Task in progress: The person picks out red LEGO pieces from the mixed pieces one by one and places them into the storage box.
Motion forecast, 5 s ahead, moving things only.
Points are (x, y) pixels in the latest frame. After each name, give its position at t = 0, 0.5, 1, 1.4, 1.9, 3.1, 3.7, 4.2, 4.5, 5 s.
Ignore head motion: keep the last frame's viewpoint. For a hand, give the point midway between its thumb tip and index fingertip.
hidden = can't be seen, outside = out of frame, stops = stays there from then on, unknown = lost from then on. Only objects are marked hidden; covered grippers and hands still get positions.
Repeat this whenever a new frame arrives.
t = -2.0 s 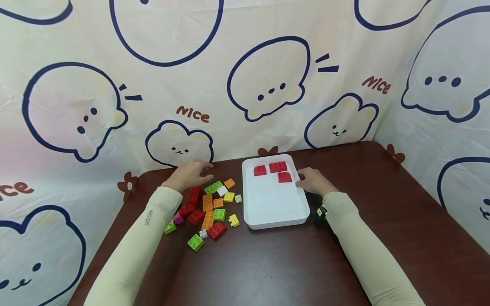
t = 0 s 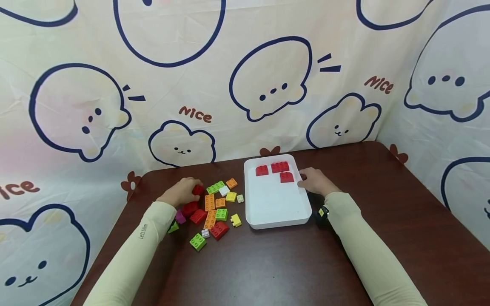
red LEGO brick: (198, 190) (196, 189) (202, 183) (207, 181) (217, 177) (245, 176) (260, 176) (267, 180) stops
left hand: (197, 193) (195, 191) (201, 186) (207, 184) (217, 180) (244, 180) (259, 181) (266, 182) stops

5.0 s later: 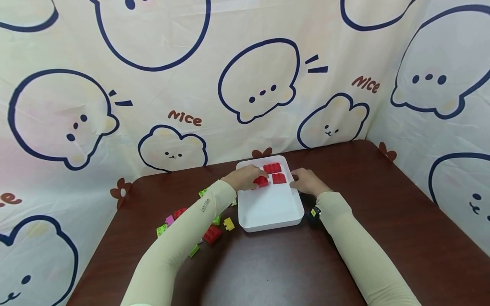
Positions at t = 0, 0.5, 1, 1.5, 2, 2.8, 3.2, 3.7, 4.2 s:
left hand: (260, 185) (260, 185) (260, 183) (248, 179) (233, 180) (212, 188) (203, 191) (189, 197) (181, 205)

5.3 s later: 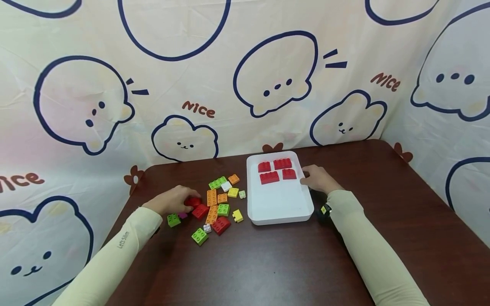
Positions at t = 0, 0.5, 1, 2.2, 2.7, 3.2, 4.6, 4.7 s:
red LEGO brick: (193, 201) (193, 200) (193, 197) (210, 187) (224, 185) (237, 182) (264, 180) (266, 180)
left hand: (193, 205) (194, 203) (193, 201) (211, 190) (223, 188) (235, 186) (263, 183) (265, 183)

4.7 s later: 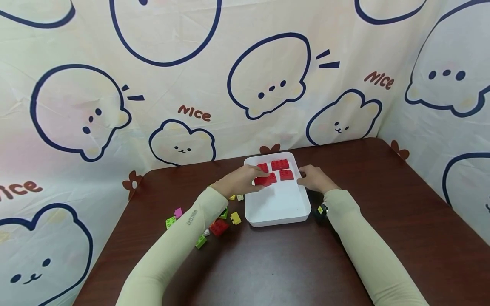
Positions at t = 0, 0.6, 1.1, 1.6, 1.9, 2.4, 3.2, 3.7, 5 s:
red LEGO brick: (263, 181) (278, 183) (285, 185) (286, 185) (289, 186) (289, 186) stops
left hand: (261, 184) (275, 187) (283, 189) (284, 189) (287, 190) (288, 190) (289, 192) (289, 193) (275, 186)

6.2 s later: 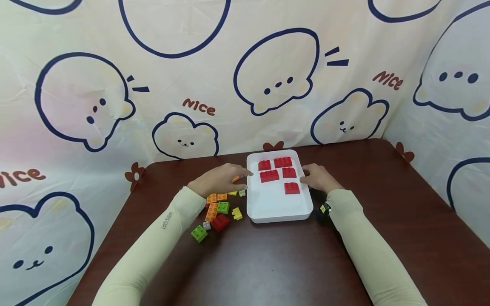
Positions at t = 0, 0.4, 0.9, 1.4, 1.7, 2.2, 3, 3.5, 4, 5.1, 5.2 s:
red LEGO brick: (200, 209) (200, 209) (200, 209) (200, 209) (200, 209) (200, 206) (199, 206) (199, 200) (208, 195) (229, 188) (230, 187)
left hand: (245, 184) (234, 186) (218, 189) (206, 195) (202, 203) (200, 208) (199, 208) (200, 203) (208, 198) (229, 192) (231, 191)

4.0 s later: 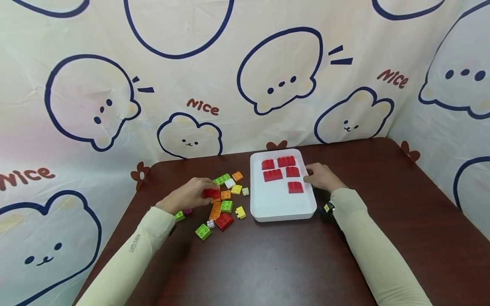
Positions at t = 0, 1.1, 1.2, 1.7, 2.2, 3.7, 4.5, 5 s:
red LEGO brick: (212, 194) (232, 187) (234, 186) (242, 183) (250, 183) (278, 186) stops
left hand: (212, 197) (233, 191) (234, 190) (242, 187) (249, 187) (274, 191) stops

